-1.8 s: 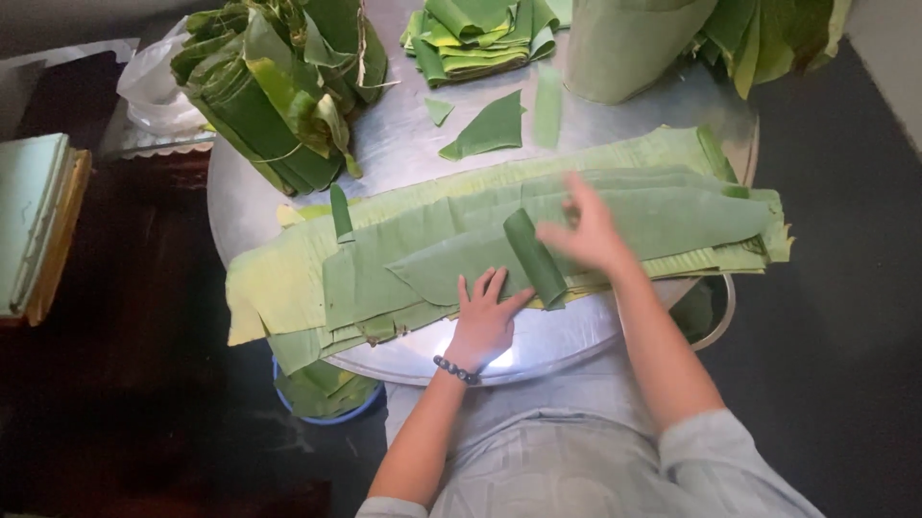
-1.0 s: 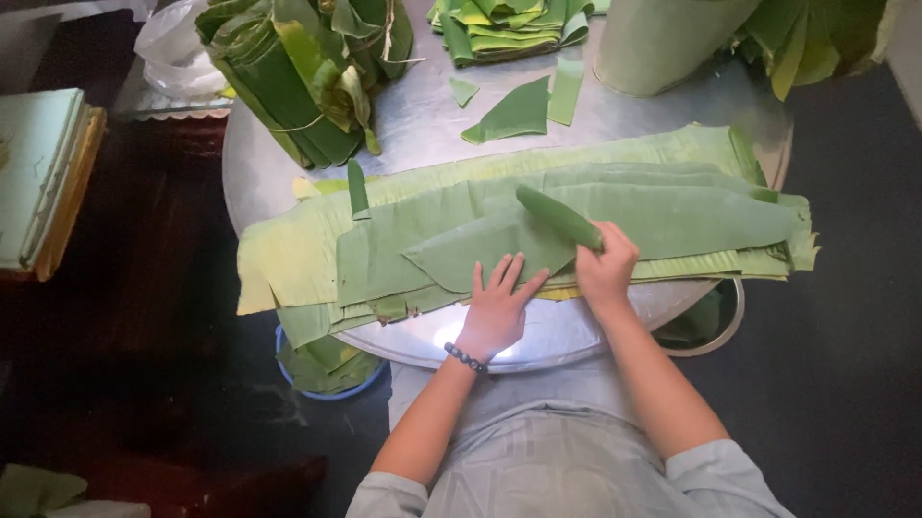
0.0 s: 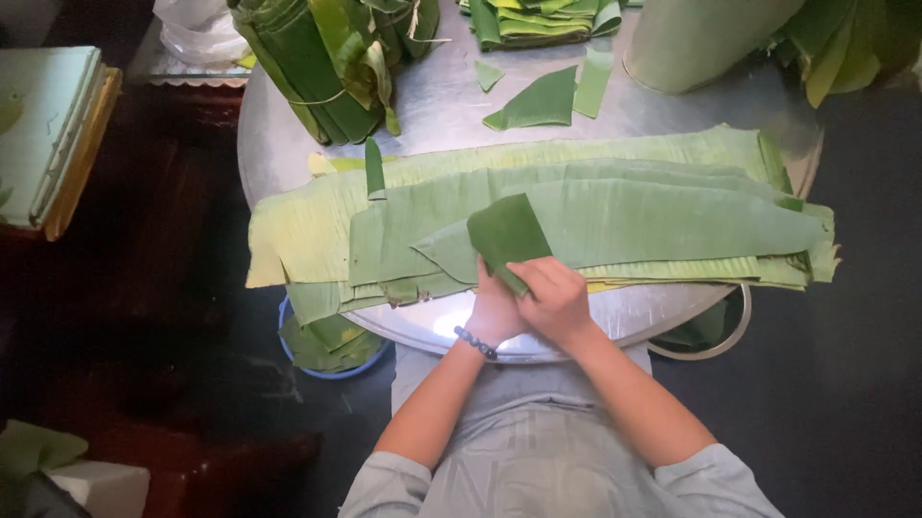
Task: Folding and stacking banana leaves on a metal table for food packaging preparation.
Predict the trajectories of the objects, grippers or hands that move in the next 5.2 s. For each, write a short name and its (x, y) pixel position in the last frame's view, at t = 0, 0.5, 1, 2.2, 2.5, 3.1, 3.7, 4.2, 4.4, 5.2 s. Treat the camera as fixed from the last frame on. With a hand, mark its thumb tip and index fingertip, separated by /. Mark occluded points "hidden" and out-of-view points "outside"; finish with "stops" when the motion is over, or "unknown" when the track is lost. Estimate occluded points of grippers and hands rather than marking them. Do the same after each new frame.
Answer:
dark green banana leaf piece: (510, 239) (574, 223) (584, 224) (671, 387) (556, 321) (545, 270) outside hidden hidden hidden
pointed banana leaf piece: (449, 252) (449, 252) (449, 252) (514, 255) (493, 249) (498, 259) outside hidden hidden hidden
tapered banana leaf sheet: (648, 222) (648, 222) (648, 222) (648, 222) (648, 222) (648, 222) (648, 222) (648, 222) (648, 222) (623, 234)
left hand: (535, 286)/(532, 263) (523, 299)/(555, 268) (519, 298)/(540, 260) (499, 248)/(489, 203) (461, 252)/(455, 215) (450, 262)/(459, 230) (493, 258)/(465, 236) (503, 262)/(486, 240) (518, 265)/(496, 239) (439, 265)/(431, 243)
right hand: (525, 278)/(510, 269) (607, 242)/(607, 240) (644, 246)/(648, 242) (718, 417)/(714, 421) (607, 309)/(616, 305) (596, 277)/(615, 238) outside (672, 352)/(674, 356) (620, 388)/(622, 392) (622, 340)/(619, 344)

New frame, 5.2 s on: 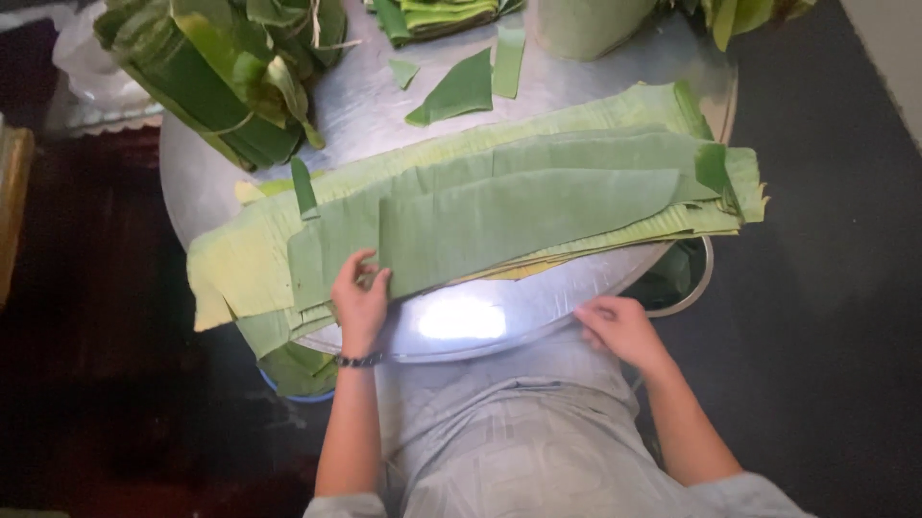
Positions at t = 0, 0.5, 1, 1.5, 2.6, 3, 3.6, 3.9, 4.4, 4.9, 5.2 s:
tapered banana leaf sheet: (519, 220) (509, 225) (508, 228) (506, 225) (481, 218) (465, 220) (484, 237) (448, 253) (457, 243) (478, 236) (477, 243)
left hand: (387, 273)/(374, 252) (462, 291)/(454, 265) (446, 283)/(452, 278) (453, 290)/(464, 276) (446, 297)/(460, 273) (451, 297)/(460, 276) (404, 281)/(430, 268) (427, 276)/(409, 272) (405, 260)/(382, 221) (500, 255)/(486, 226) (465, 295)/(470, 260)
right hand: (579, 313)/(579, 317) (555, 263)/(555, 268) (505, 239)/(501, 258) (520, 241)/(519, 259) (510, 227)/(510, 248) (500, 239)/(502, 261) (538, 262)/(532, 245) (495, 248)/(513, 222) (502, 253)/(509, 253) (509, 260)/(512, 257) (503, 264)/(507, 258)

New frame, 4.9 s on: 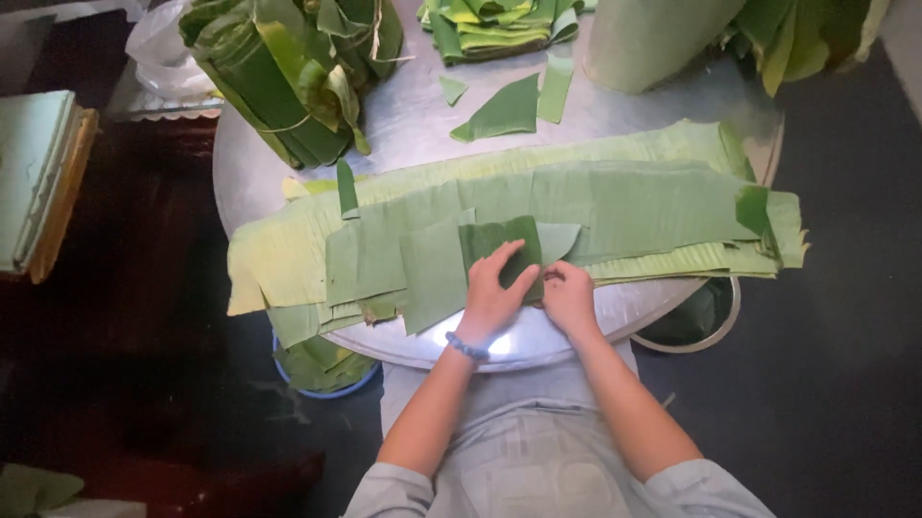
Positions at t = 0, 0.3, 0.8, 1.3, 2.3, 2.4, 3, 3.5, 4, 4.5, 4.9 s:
tapered banana leaf sheet: (511, 252) (510, 259) (487, 257) (493, 252) (476, 251) (476, 251) (441, 275) (428, 253) (436, 271) stops
rounded triangular banana leaf piece: hidden hidden hidden hidden hidden hidden (600, 255) (480, 286) (440, 260) stops
left hand: (533, 272)/(522, 243) (493, 308)/(501, 274) (418, 289)/(385, 265) (482, 315)/(482, 286) (474, 317)/(478, 290) (475, 317)/(478, 290) (432, 263)/(441, 247) (438, 294)/(425, 263) (430, 276)/(417, 250) (455, 272)/(455, 240) (458, 274)/(456, 239)
right hand: (538, 279)/(541, 276) (532, 283)/(537, 277) (543, 271)/(547, 272) (545, 266)/(547, 266) (495, 284)/(502, 282) (495, 285)/(502, 285) (546, 300)/(572, 274) (477, 312)/(492, 279) (455, 347)/(437, 331) (424, 343)/(419, 335) (520, 336)/(518, 334)

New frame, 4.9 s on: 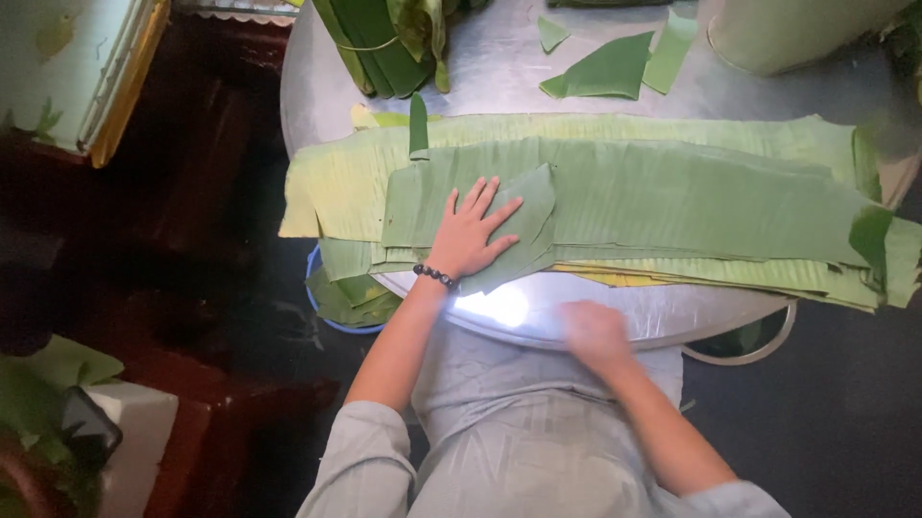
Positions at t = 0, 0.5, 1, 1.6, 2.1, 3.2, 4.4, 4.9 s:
tapered banana leaf sheet: (507, 230) (507, 230) (507, 230) (507, 230) (503, 247) (471, 231) (510, 271) (508, 262)
rounded triangular banana leaf piece: (511, 219) (511, 219) (511, 219) (511, 219) (505, 240) (456, 213) (505, 268) (500, 259)
narrow dark banana leaf strip: hidden hidden hidden (617, 258) (879, 326) (731, 298) (685, 302) (716, 444)
left hand: (518, 239)/(522, 202) (518, 236)/(520, 200) (516, 239)/(519, 200) (515, 237)/(516, 204) (506, 254)/(516, 208) (423, 169)/(442, 165) (530, 216)/(512, 220) (504, 240)/(491, 195)
right hand: (568, 315)/(566, 313) (562, 325)/(568, 316) (469, 304)/(476, 308) (761, 325)/(759, 326) outside (744, 292)/(730, 302) (694, 264)/(701, 272) (719, 478)/(726, 493)

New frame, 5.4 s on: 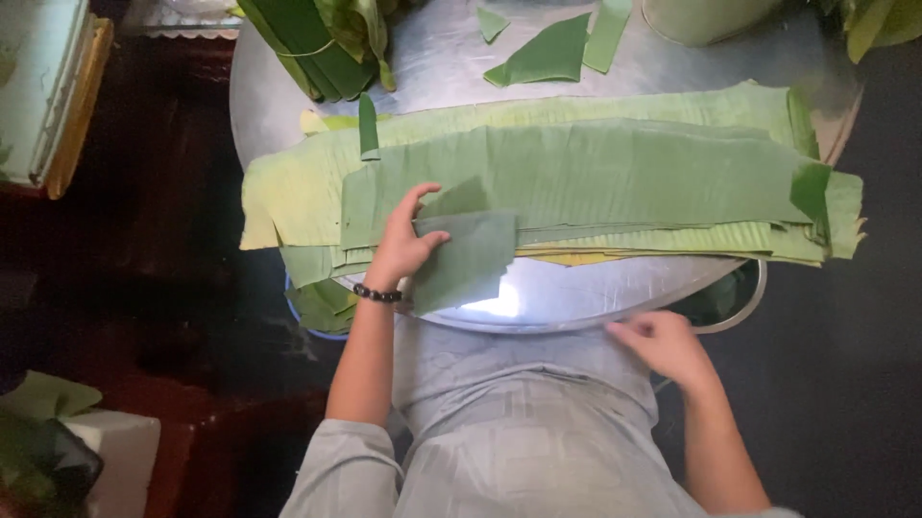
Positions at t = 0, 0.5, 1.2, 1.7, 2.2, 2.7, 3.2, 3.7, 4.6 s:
tapered banana leaf sheet: (464, 256) (523, 286) (682, 449) hidden hidden hidden hidden hidden hidden
rounded triangular banana leaf piece: (461, 245) (521, 279) (682, 449) hidden hidden hidden hidden hidden hidden
long green banana leaf sheet: (576, 178) (576, 178) (576, 178) (565, 180) (578, 175) (583, 189) (582, 183) (588, 179) (559, 163)
left hand: (447, 238)/(438, 187) (509, 260)/(505, 238) (463, 246)/(457, 230) (445, 232)/(442, 221) (455, 228)/(457, 225) (508, 255)/(504, 240) (435, 254)/(389, 236) (424, 252)/(412, 249) (403, 230)/(393, 211)
right hand: (612, 326)/(622, 328) (538, 309)/(543, 268) (695, 431)/(706, 424) (694, 304)/(707, 305) (649, 344)/(651, 340) (527, 239)/(517, 245) (522, 221)/(520, 239) (519, 228)/(519, 244) (580, 185)/(603, 172)

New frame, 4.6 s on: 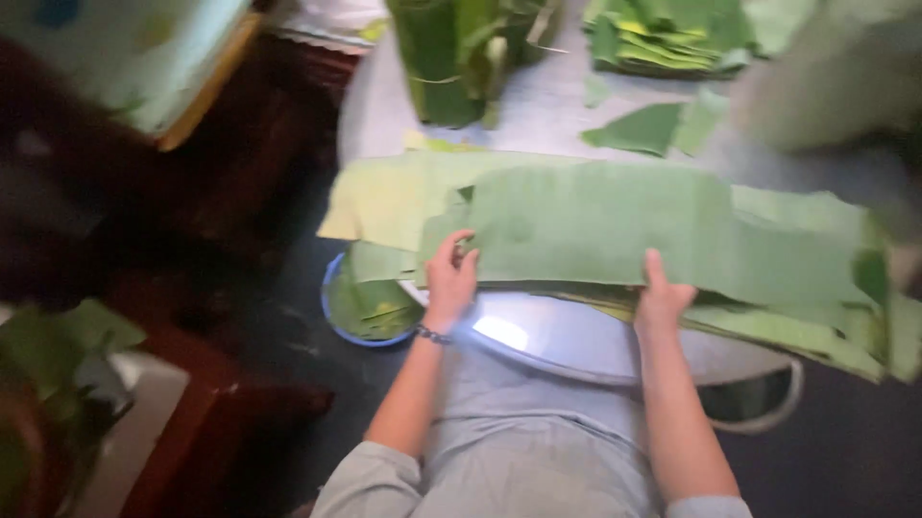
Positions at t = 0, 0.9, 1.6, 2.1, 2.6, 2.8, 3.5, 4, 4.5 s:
long green banana leaf sheet: (634, 230) (659, 248) (651, 248) (653, 249) (655, 252) (656, 254) (659, 253) (658, 249) (724, 246)
left hand: (478, 255)/(474, 235) (546, 321)/(548, 294) (549, 324)/(552, 293) (547, 327)/(551, 295) (551, 326)/(552, 293) (551, 326)/(552, 293) (529, 316)/(548, 295) (533, 313)/(550, 294) (545, 310)/(547, 289)
right hand: (652, 255)/(676, 248) (575, 291)/(591, 283) (569, 291)/(582, 283) (573, 286)/(591, 279) (683, 277)/(699, 285) (682, 278)/(696, 288) (569, 286)/(570, 297) (571, 287)/(571, 292) (679, 306)/(694, 276)

